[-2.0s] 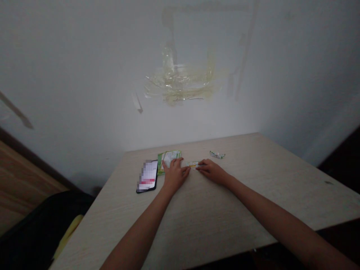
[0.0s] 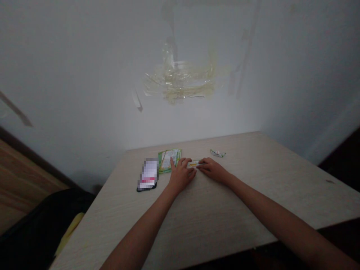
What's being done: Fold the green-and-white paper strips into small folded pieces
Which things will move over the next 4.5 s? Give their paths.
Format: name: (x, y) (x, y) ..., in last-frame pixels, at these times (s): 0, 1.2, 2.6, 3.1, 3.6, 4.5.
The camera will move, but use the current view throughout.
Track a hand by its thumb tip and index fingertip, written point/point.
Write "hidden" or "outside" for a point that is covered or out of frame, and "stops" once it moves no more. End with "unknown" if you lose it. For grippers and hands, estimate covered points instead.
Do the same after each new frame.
left hand: (196, 171)/(196, 171) (193, 169)/(194, 168) stops

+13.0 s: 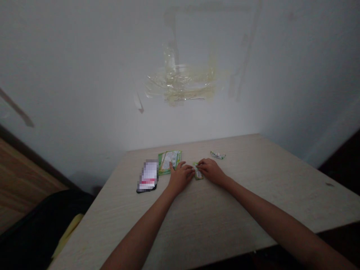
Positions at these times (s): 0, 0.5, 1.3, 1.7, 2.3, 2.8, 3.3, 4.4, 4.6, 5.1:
right hand: (199, 170)/(195, 168) (198, 167)/(196, 165) (199, 170)/(196, 170) (199, 171)/(196, 171) (199, 174)/(196, 173) (199, 172)/(195, 171) (200, 176)/(196, 176) (200, 174)/(197, 173) (200, 174)/(197, 173) (200, 171)/(196, 170)

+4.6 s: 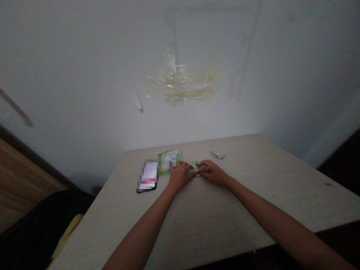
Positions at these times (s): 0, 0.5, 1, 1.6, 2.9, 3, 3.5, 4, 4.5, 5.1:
right hand: (200, 174)/(197, 173) (200, 171)/(196, 170) (197, 166)/(195, 165) (196, 163)/(194, 161) (200, 174)/(198, 175) (200, 174)/(198, 176) (201, 178)/(200, 179) (200, 174)/(197, 174) (199, 172)/(196, 171) (198, 170)/(196, 168)

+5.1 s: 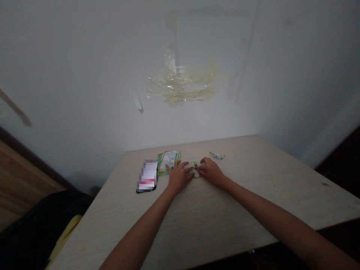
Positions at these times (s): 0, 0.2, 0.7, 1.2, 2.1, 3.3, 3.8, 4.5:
right hand: (197, 171)/(195, 168) (197, 169)/(195, 167) (196, 164)/(194, 162) (197, 165)/(194, 163) (198, 171)/(196, 172) (199, 181)/(196, 183) (200, 171)/(197, 165) (200, 168)/(199, 160)

